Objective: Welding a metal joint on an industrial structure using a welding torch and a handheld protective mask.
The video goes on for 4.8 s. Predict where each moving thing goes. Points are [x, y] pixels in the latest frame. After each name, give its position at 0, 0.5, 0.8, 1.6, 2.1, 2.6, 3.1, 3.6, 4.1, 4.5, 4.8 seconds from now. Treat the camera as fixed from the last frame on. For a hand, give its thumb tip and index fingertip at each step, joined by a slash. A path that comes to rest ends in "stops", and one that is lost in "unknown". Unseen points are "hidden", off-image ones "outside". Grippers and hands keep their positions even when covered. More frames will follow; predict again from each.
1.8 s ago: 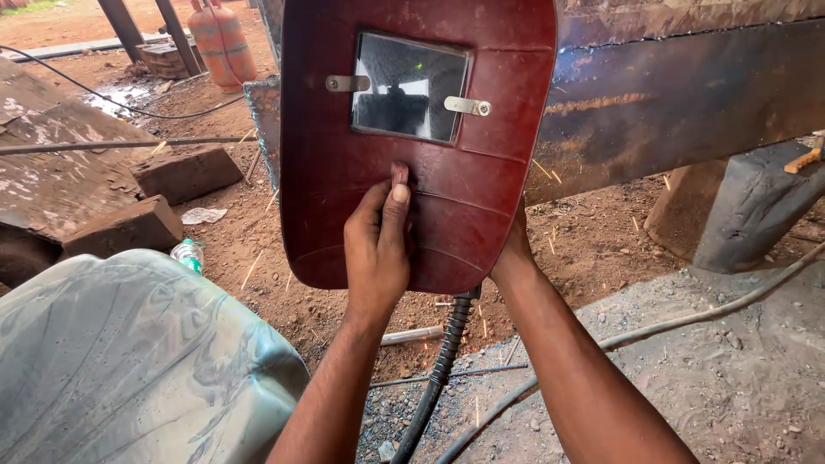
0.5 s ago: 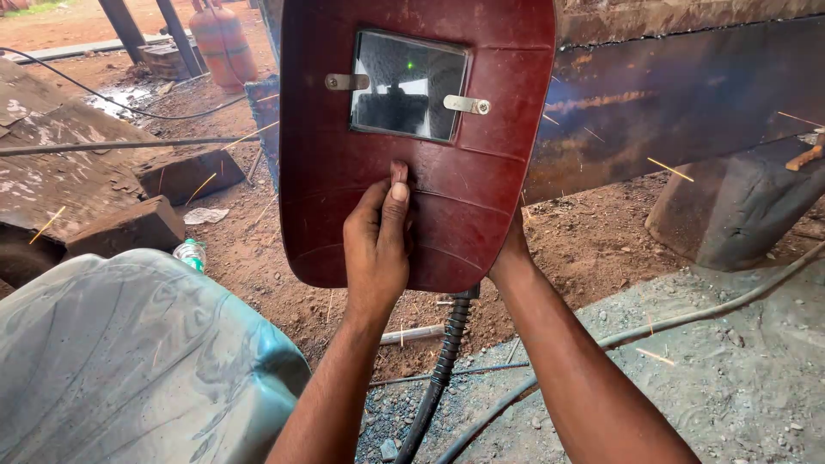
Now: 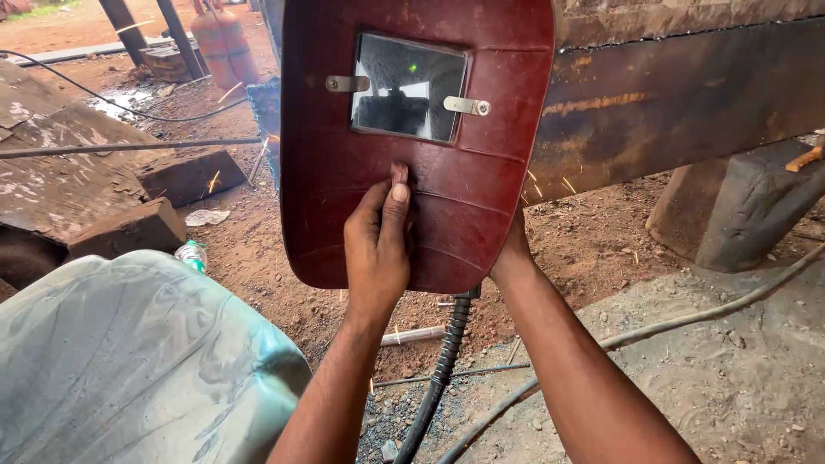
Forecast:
dark red handheld welding mask: [412, 144] [394, 141] [282, 145] [300, 144] [420, 144] [413, 143] [413, 145] [262, 141] [261, 144] [318, 146] [404, 147]
blue-handled welding torch: [465, 295] [465, 291] [468, 219] [468, 214] [467, 295] [465, 294] [463, 296] [459, 217] [457, 214] [459, 214] [454, 294]
left hand: [401, 185]/[419, 190] [394, 181]/[414, 193] [308, 170]/[338, 184] [320, 172]/[350, 186] [407, 186]/[423, 189] [401, 185]/[419, 189] [403, 186]/[420, 190] [297, 169]/[326, 177] [288, 174]/[316, 182] [334, 177]/[357, 192] [391, 187]/[409, 189]
right hand: [484, 176]/[467, 169] [480, 176]/[461, 171] [483, 174]/[458, 186] [485, 171]/[462, 182] [486, 176]/[466, 178] [488, 181]/[468, 185] [478, 177]/[458, 183] [474, 172]/[451, 179] [475, 172]/[451, 178] [475, 172]/[452, 179] [476, 181]/[454, 188]

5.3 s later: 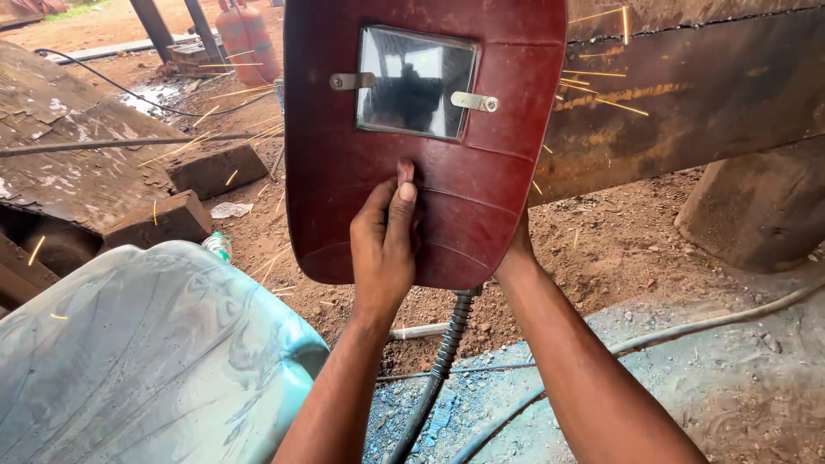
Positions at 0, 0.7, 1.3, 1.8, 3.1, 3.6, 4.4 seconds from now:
dark red handheld welding mask: [419, 142] [416, 142] [417, 143] [414, 143] [266, 139] [300, 140] [448, 150]
blue-handled welding torch: [467, 294] [463, 293] [461, 293] [461, 293] [478, 212] [487, 207] [461, 317]
left hand: [407, 184]/[426, 184] [406, 183]/[423, 185] [406, 183]/[423, 188] [403, 183]/[421, 185] [288, 165]/[318, 178] [319, 172]/[347, 188] [432, 201]/[446, 202]
right hand: [497, 185]/[474, 191] [550, 220]/[528, 223] [555, 218]/[534, 220] [482, 178]/[461, 182] [504, 171]/[478, 176] [514, 165]/[487, 173] [514, 172]/[490, 176]

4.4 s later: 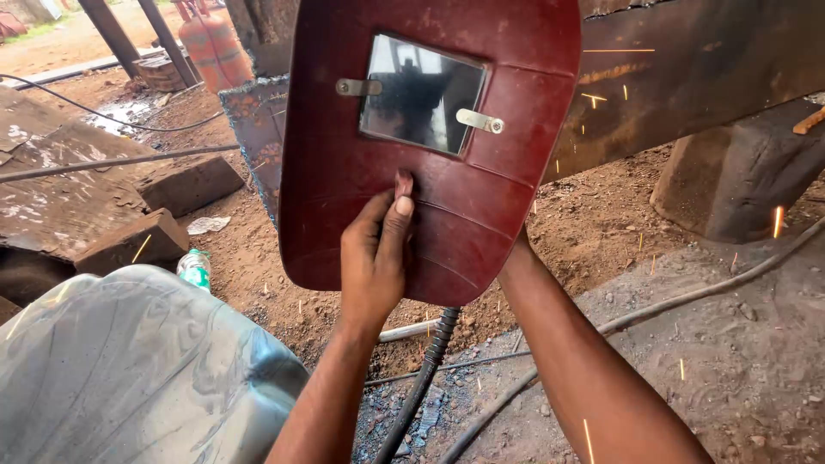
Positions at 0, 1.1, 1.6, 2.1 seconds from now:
dark red handheld welding mask: [419, 148] [246, 152] [248, 188] [243, 196]
blue-handled welding torch: [450, 313] [475, 199] [478, 201] [497, 202]
left hand: [406, 200]/[422, 200] [269, 183]/[303, 191] [252, 200]/[283, 202] [241, 207]/[272, 206]
right hand: [490, 165]/[467, 170] [500, 156]/[476, 162] [501, 158]/[476, 165] [520, 157]/[498, 163]

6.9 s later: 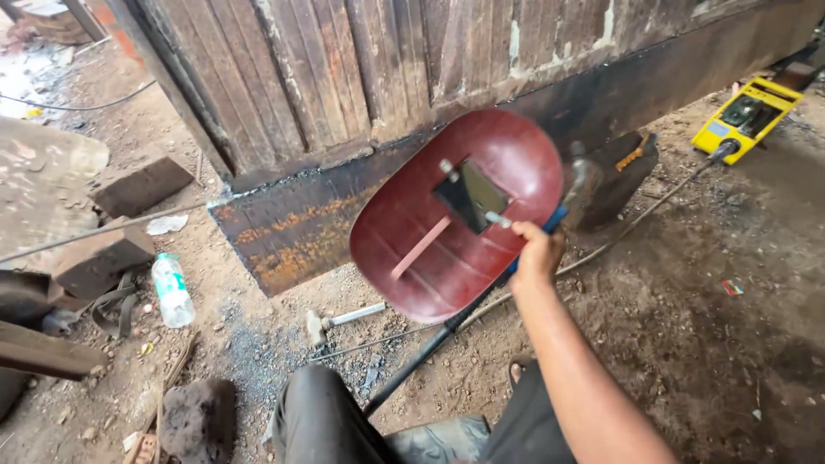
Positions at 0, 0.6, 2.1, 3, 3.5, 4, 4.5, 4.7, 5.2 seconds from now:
dark red handheld welding mask: [455, 215] [394, 267] [311, 194] [422, 191] stops
blue-handled welding torch: [552, 223] [487, 251] [463, 254] [467, 297] stops
left hand: outside/[495, 450] [401, 284]/[399, 296] [325, 225]/[327, 243] [416, 229]/[405, 239] stops
right hand: [519, 224]/[532, 212] [494, 225]/[481, 226] [474, 229]/[462, 227] stops

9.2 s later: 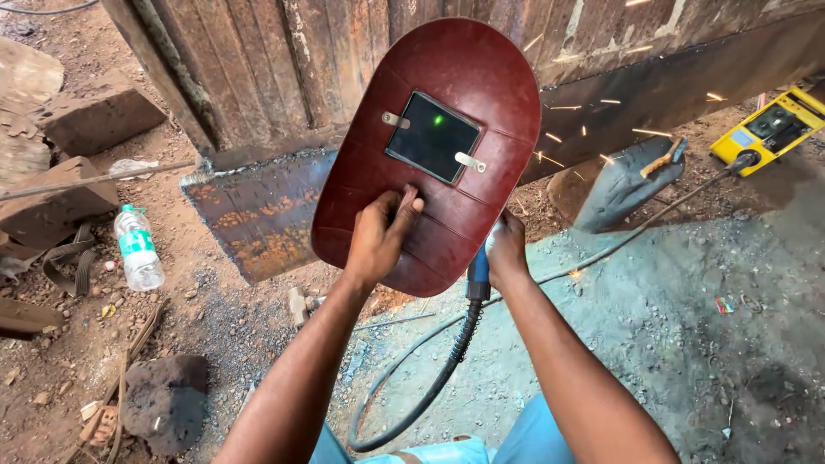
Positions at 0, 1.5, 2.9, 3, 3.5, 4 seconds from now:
dark red handheld welding mask: [428, 159] [427, 159] [423, 160] [422, 160] [414, 159] [275, 143]
blue-handled welding torch: [478, 267] [477, 265] [478, 266] [476, 266] [478, 261] [486, 238]
left hand: [420, 198]/[406, 217] [419, 199]/[404, 219] [416, 199]/[401, 222] [416, 199]/[403, 222] [407, 196]/[401, 203] [302, 184]/[310, 205]

